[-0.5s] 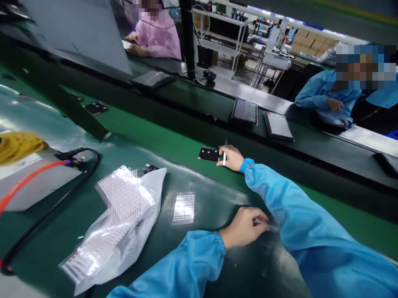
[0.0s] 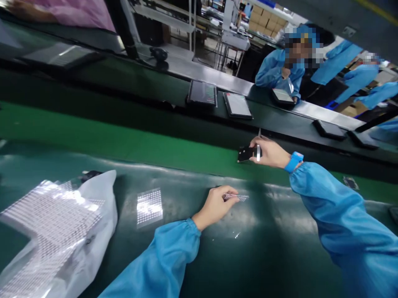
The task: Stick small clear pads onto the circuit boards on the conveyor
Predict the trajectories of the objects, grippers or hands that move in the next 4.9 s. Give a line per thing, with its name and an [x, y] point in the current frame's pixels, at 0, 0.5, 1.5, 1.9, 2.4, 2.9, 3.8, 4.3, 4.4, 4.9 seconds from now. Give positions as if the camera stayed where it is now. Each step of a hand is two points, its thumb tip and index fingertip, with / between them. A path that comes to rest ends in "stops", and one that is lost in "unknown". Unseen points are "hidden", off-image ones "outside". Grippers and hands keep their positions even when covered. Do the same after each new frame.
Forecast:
metal tweezers: [259, 147] [281, 177] [266, 192] [262, 191] [260, 191] [279, 162] [276, 157] [280, 160] [280, 159] [266, 170]
black circuit board: [248, 153] [269, 166] stops
right hand: [249, 158]/[247, 148] [280, 169]/[263, 169] [251, 195]/[252, 193] [247, 194]/[249, 194] [246, 193]/[247, 196] [264, 161]/[269, 162] [263, 157]/[267, 158] [267, 159]/[270, 159] [267, 159]/[271, 160] [272, 169]/[265, 162]

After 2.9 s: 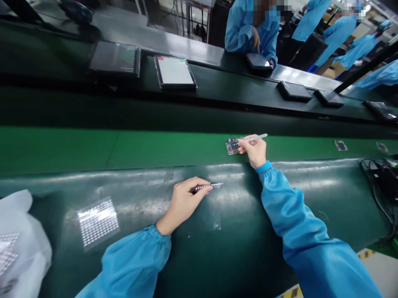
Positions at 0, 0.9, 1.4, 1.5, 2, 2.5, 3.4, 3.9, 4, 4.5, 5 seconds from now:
clear sheet of small pads: [208, 188] [207, 188] [207, 187] [207, 187] [207, 187] [207, 185] [211, 184] [219, 188] [223, 182] stops
metal tweezers: [254, 139] [252, 135] [257, 136] [257, 136] [244, 150] [251, 167] [239, 175] [243, 170] [244, 169] [236, 181] [236, 180]
left hand: [209, 187]/[209, 189] [208, 187]/[209, 189] [208, 187]/[209, 188] [208, 187]/[209, 187] [208, 186]/[209, 187] [208, 188]/[207, 185] [216, 185]/[208, 179] [227, 185]/[220, 181] [226, 186]/[220, 180] [228, 187]/[223, 182] [227, 187]/[222, 183]
right hand: [238, 141]/[244, 141] [238, 137]/[244, 137] [242, 139]/[247, 138] [243, 138]/[248, 138] [250, 148]/[243, 142] [248, 168]/[242, 168] [234, 178]/[235, 183] [243, 174]/[236, 175] [241, 177]/[234, 171] [231, 188]/[227, 181] [228, 186]/[226, 183]

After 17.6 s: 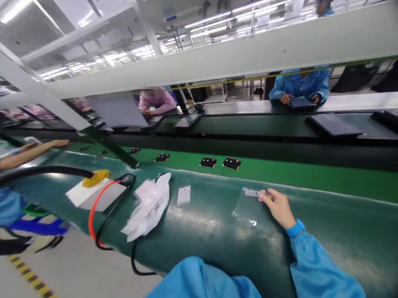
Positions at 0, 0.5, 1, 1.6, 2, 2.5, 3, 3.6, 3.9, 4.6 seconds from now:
clear sheet of small pads: [251, 195] [250, 195] [247, 197] [239, 192] [241, 193] [240, 193] [242, 196] [241, 193] [242, 193] [250, 190]
metal tweezers: [269, 195] [268, 194] [263, 196] [254, 192] [252, 164] [262, 159] [241, 159] [235, 148] [238, 143] [278, 177]
black circuit board: [231, 163] [231, 163] [231, 163] [231, 163] [242, 163] [254, 164] [245, 164] [262, 169] stops
black circuit board: [208, 162] [208, 162] [208, 162] [208, 162] [208, 162] [208, 162] [208, 162] [238, 157] [229, 165] [229, 165]
right hand: [260, 195]/[259, 197] [260, 195]/[259, 196] [255, 196]/[256, 202] [243, 192]/[245, 196] [249, 171]/[249, 162] [261, 168]/[259, 155] [240, 169]/[238, 156] [233, 158]/[230, 147] [231, 148]/[232, 153] [270, 178]/[272, 177]

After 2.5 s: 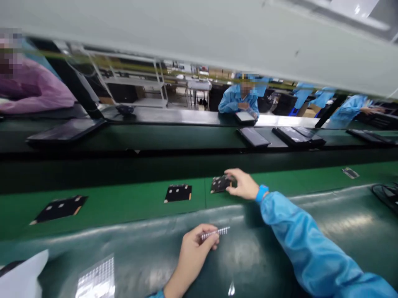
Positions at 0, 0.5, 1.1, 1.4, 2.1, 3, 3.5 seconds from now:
clear sheet of small pads: [215, 233] [218, 236] [217, 233] [217, 232] [227, 223] stops
metal tweezers: [230, 177] [205, 181] [198, 169] [204, 163] [257, 200] [251, 210] [251, 209]
black circuit board: [221, 184] [209, 185] [226, 187] stops
black circuit board: [178, 194] [178, 194] [199, 178] [186, 189] stops
left hand: [218, 234]/[218, 234] [220, 237]/[219, 236] [218, 237]/[218, 235] [220, 235]/[218, 233] [231, 224]/[230, 224] stops
right hand: [231, 188]/[227, 173] [206, 194]/[201, 178] [197, 183]/[191, 169] [196, 172]/[196, 177] [251, 203]/[249, 200] [237, 218]/[238, 217] [240, 214]/[241, 214]

